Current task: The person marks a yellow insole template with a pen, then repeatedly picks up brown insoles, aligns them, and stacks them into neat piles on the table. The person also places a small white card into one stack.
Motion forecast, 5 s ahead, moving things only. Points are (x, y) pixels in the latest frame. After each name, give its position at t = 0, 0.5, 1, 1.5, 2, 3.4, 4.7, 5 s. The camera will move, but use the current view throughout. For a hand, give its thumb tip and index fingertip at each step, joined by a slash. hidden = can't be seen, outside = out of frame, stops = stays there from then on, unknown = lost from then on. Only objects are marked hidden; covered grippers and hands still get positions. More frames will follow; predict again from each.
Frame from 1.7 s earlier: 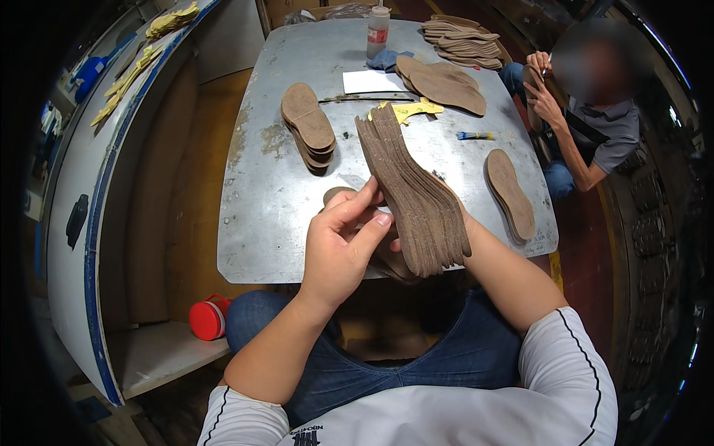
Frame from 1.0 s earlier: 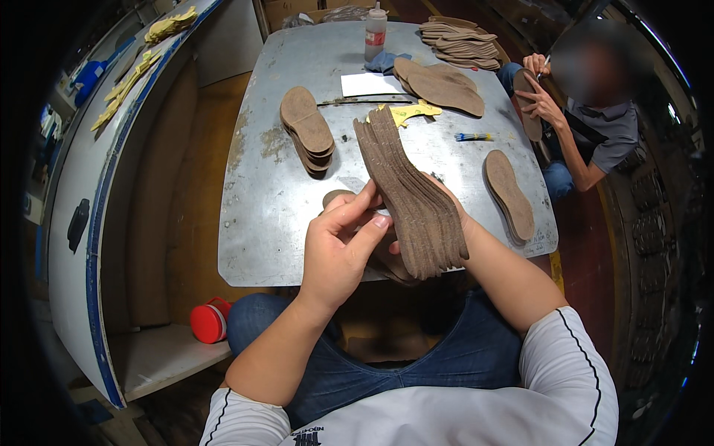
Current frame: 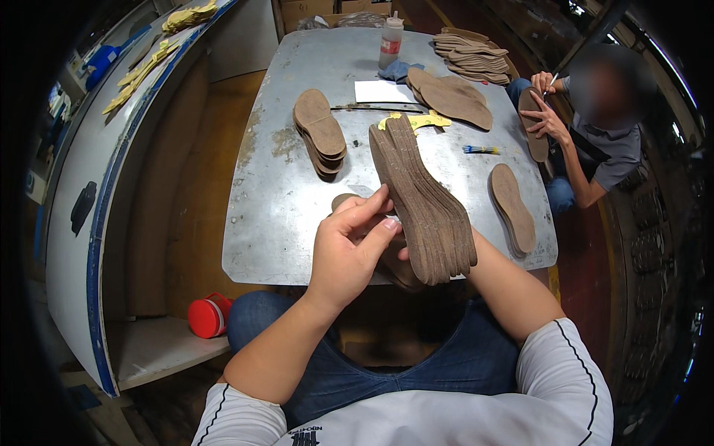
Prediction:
right hand: (424, 180)/(386, 193) (424, 181)/(386, 194) (422, 186)/(385, 196) (420, 193)/(384, 199) (419, 205)/(383, 203) (427, 175)/(386, 193) stops

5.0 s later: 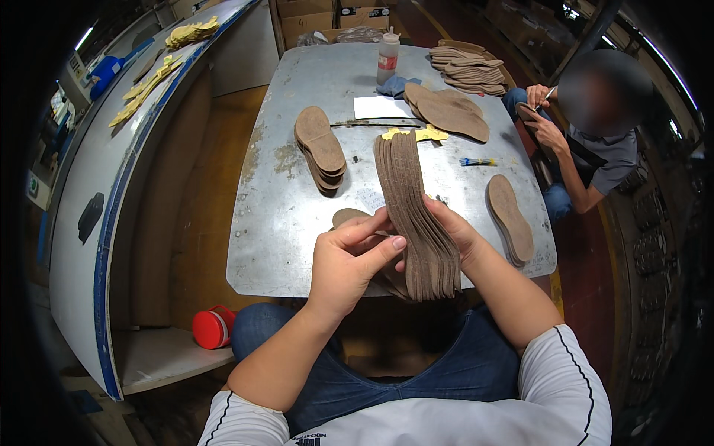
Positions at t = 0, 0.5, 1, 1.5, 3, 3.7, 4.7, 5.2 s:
thick stack of brown insoles: (416, 219) (403, 212) (368, 223) (379, 228) (355, 228) (329, 209) (353, 202) (369, 212)
thin yellow rubber band: hidden hidden hidden hidden hidden hidden (498, 144) (382, 205)
left hand: (399, 241)/(395, 209) (397, 230)/(391, 207) (345, 211)/(375, 205) (355, 216)/(389, 206) (336, 210)/(381, 192) (309, 199)/(337, 187) (346, 188)/(366, 188) (382, 205)/(374, 196)
right hand: (425, 193)/(385, 205) (411, 190)/(386, 205) (395, 225)/(386, 198) (410, 224)/(395, 196) (391, 222)/(398, 211) (513, 172)/(511, 167) (491, 132)/(488, 137) (388, 204)/(391, 201)

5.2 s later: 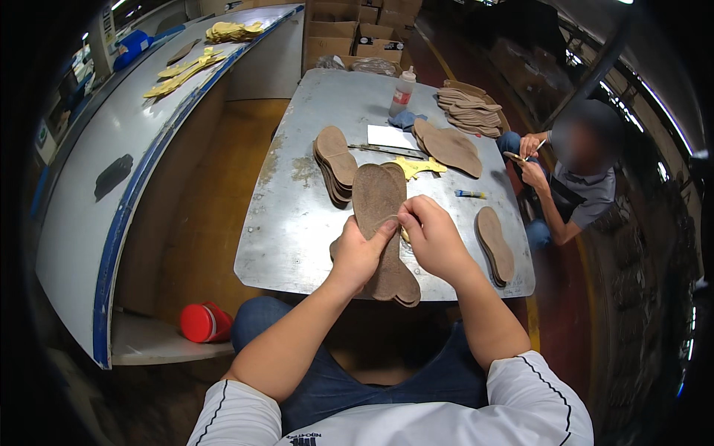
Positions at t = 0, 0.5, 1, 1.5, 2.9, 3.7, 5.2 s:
thick stack of brown insoles: (379, 223) (412, 219) (415, 216) (362, 210) (377, 247) (429, 239) (283, 212)
small white card: hidden (421, 188) (420, 186) hidden (422, 240) hidden (286, 211)
thin yellow rubber band: (393, 217) (420, 213) (420, 218) (345, 209) (359, 249) (415, 235) hidden
left hand: (393, 217)/(383, 211) (402, 238)/(389, 199) (400, 242)/(379, 199) (323, 200)/(361, 184) (348, 226)/(398, 221) (406, 240)/(400, 221) (268, 176)/(258, 180)
right hand: (401, 215)/(402, 214) (466, 182)/(457, 183) (463, 201)/(453, 205) (471, 229)/(442, 227) (402, 275)/(421, 236) (431, 236)/(414, 228) (292, 264)/(290, 222)

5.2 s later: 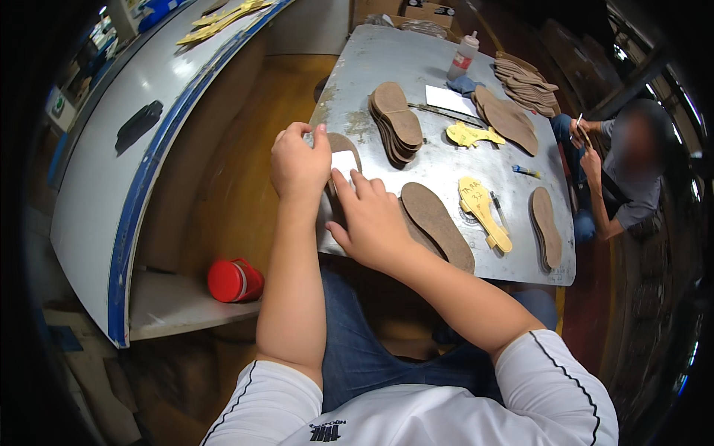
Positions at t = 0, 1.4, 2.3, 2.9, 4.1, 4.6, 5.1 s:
thick stack of brown insoles: (341, 167) (364, 178) stops
small stack of dark brown insoles: (435, 226) (432, 224) (435, 224) (442, 232) (450, 251) stops
small stack of light brown insoles: (546, 227) (546, 227) (546, 227) (536, 227) (459, 211) (461, 217) (476, 205)
left hand: (322, 127)/(309, 131) (432, 186)/(431, 170) (435, 184)/(431, 170) (426, 217)/(403, 206) (482, 198)/(454, 167) (482, 203)/(456, 166) (421, 148)/(406, 149)
right hand: (342, 225)/(344, 179) (413, 270)/(449, 211) (452, 240)/(471, 205) (527, 235)/(547, 222) (474, 254)/(464, 208) (467, 261)/(465, 211) (469, 242)/(492, 202)

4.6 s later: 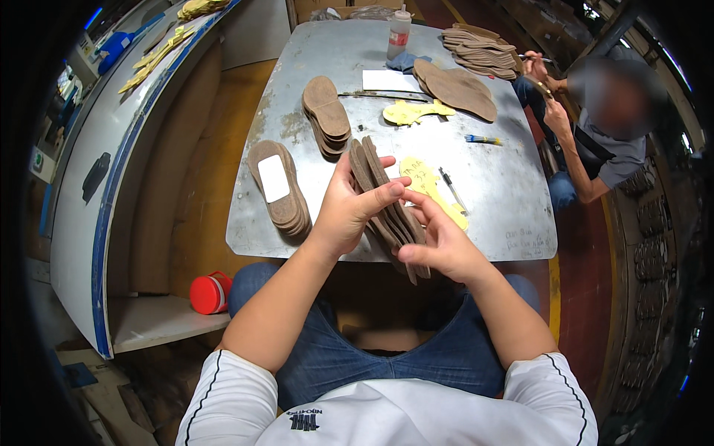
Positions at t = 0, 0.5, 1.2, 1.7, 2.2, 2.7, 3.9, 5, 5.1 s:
small stack of dark brown insoles: (386, 243) (386, 243) (373, 218) (462, 172) (511, 200) (449, 186) (396, 204) stops
small stack of light brown insoles: (385, 203) (413, 186) (374, 206) (465, 164) (516, 196) (455, 183) (421, 197) (413, 200) (412, 198)
left hand: (399, 184)/(379, 150) (336, 138)/(332, 141) (338, 148)/(331, 146) (323, 150)/(322, 147) (350, 152)/(350, 151) (438, 207)/(432, 182) (421, 189)/(419, 175) (406, 180)/(410, 175) (404, 181)/(410, 174)
right hand: (399, 250)/(399, 194) (410, 227)/(434, 179) (386, 254)/(395, 199) (465, 211)/(475, 164) (514, 221)/(523, 194) (452, 238)/(458, 184) (437, 227)/(436, 190) (418, 236)/(433, 191) (417, 238)/(434, 190)

